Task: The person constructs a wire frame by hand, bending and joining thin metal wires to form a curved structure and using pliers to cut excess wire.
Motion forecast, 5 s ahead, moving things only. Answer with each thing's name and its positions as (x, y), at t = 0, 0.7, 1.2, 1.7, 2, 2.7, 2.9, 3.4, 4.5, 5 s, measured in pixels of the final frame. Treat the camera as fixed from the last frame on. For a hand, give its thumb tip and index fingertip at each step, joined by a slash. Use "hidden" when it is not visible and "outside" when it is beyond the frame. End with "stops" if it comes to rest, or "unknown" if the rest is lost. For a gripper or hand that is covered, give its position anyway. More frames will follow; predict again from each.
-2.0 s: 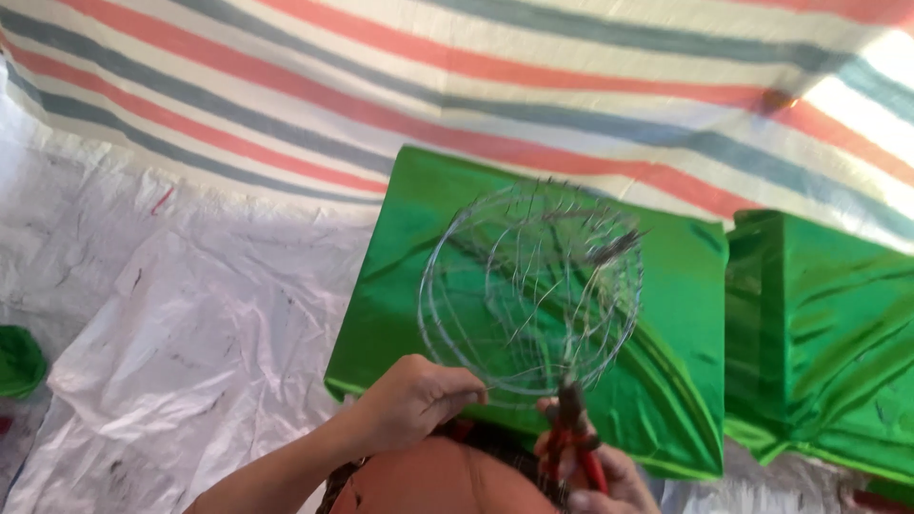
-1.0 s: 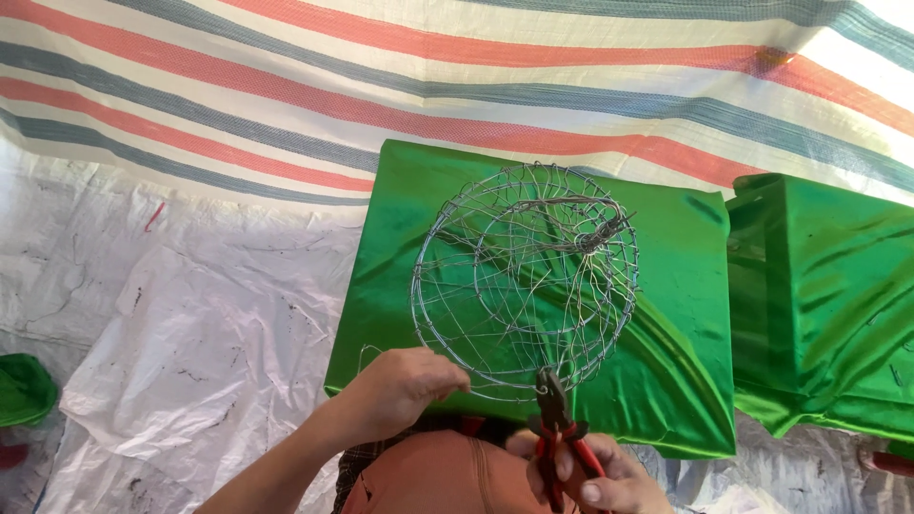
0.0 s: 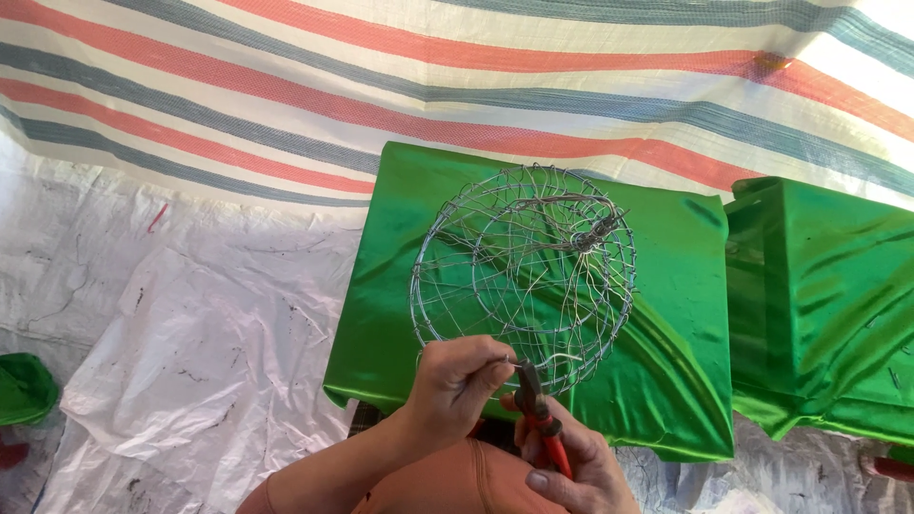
red-handled pliers: (540, 417) (542, 417) (582, 396) (594, 397) (553, 412) (537, 416) (532, 412) (533, 414) (520, 413) (549, 388)
thin metal wire strand: (511, 361) (517, 361) (518, 371) (529, 360) (524, 333) (505, 352) (503, 355) (503, 367) (503, 363) (495, 367)
left hand: (512, 366)/(514, 376) (515, 362)/(513, 373) (519, 351)/(504, 386) (524, 359)/(529, 372) (521, 342)/(526, 336) (503, 359)/(504, 349) (498, 364)/(501, 353) (498, 364)/(497, 367) (506, 373)/(504, 372) (494, 367)/(478, 402)
right hand: (526, 474)/(510, 407) (515, 466)/(508, 409) (586, 400)/(606, 368) (594, 413)/(615, 399) (565, 479)/(521, 393) (560, 482)/(549, 467) (557, 483)/(553, 464) (516, 436)/(539, 444) (488, 441)/(491, 401) (547, 398)/(566, 372)

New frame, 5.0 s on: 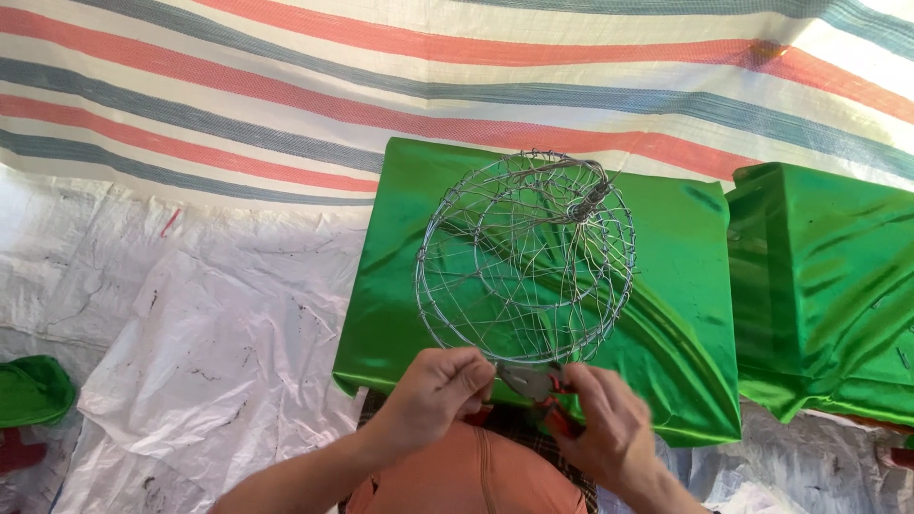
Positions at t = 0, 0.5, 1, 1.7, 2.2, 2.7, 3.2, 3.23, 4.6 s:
red-handled pliers: (550, 388) (595, 390) (561, 397) (537, 403) (537, 410) (546, 417) (545, 395) (545, 397) (529, 413)
thin metal wire strand: (494, 368) (519, 381) (505, 338) (505, 355) (504, 365) (504, 374) (512, 354) (513, 352) (480, 348)
left hand: (493, 368)/(477, 403) (516, 382)/(499, 409) (499, 354)/(504, 360) (503, 370)/(511, 359) (504, 378)/(495, 389) (489, 390)/(501, 387) (503, 367)/(513, 356) (502, 366)/(512, 349) (466, 365)/(480, 352)
right hand: (548, 399)/(566, 372) (605, 391)/(623, 382) (542, 422)/(560, 400) (528, 450)/(530, 408) (522, 436)/(519, 398) (542, 451)/(528, 441) (530, 419)/(532, 373) (528, 422)/(534, 377) (554, 479)/(533, 454)

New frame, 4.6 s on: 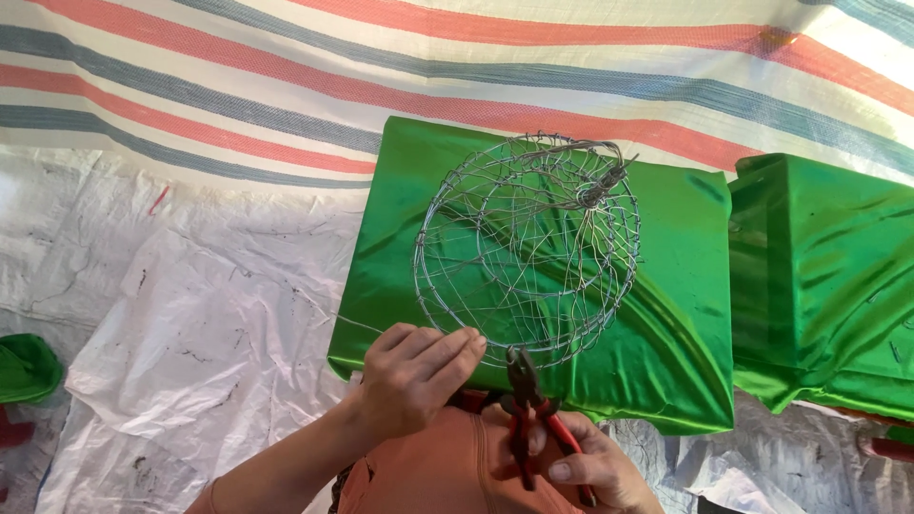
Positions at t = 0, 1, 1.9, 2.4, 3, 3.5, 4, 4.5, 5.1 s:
thin metal wire strand: (484, 341) (491, 371) (492, 369) (500, 359) (496, 384) (496, 375) (501, 369) stops
left hand: (470, 359)/(483, 345) (494, 383)/(478, 394) (488, 389)/(499, 383) (491, 375)/(510, 355) (497, 392)/(493, 405) (494, 385)/(492, 397) (495, 375)/(502, 368) (496, 369)/(509, 368) (501, 370)/(509, 373)
right hand: (555, 474)/(534, 448) (547, 483)/(547, 476) (538, 472)/(539, 425) (538, 421)/(547, 377) (550, 426)/(543, 378) (522, 450)/(512, 399) (535, 462)/(520, 398) (520, 452)/(531, 447) (514, 443)/(519, 440)

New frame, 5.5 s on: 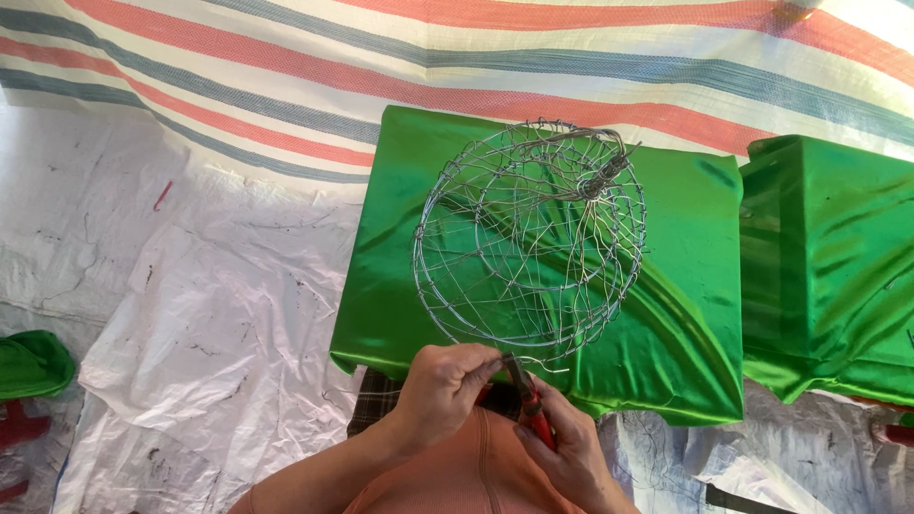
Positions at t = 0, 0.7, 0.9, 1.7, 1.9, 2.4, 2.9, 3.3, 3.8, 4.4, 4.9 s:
red-handled pliers: (531, 404) (544, 406) (542, 409) (547, 410) (543, 408) (539, 409) (553, 399) (550, 404) (563, 399) stops
left hand: (502, 363)/(510, 367) (508, 376)/(519, 386) (507, 380)/(518, 392) (492, 370)/(498, 374) (496, 373)/(500, 361) (505, 374)/(511, 384) (502, 374)/(504, 364) (510, 377)/(528, 381) (498, 368)/(513, 364) (496, 378)/(516, 376) (507, 380)/(520, 370)
right hand: (516, 426)/(522, 416) (521, 424)/(534, 419) (523, 428)/(536, 423) (536, 460)/(519, 434) (537, 454)/(539, 453) (530, 442)/(529, 425) (546, 449)/(548, 446) (541, 441)/(549, 437) (550, 443)/(548, 430) (550, 417)/(565, 417) (554, 440)/(559, 431)

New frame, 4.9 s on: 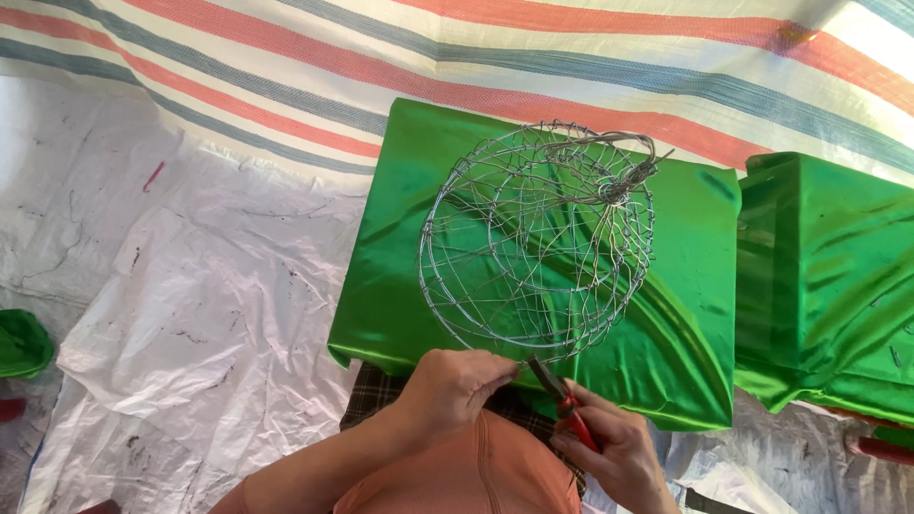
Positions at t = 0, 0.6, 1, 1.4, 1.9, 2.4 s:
thin metal wire strand: (518, 367) (518, 364) (515, 375) (511, 376) (514, 387) (506, 384)
left hand: (512, 380)/(525, 370) (510, 377)/(519, 362) (513, 388)/(532, 379) (505, 384)/(524, 385) (506, 398)/(512, 416) (495, 397)/(506, 406)

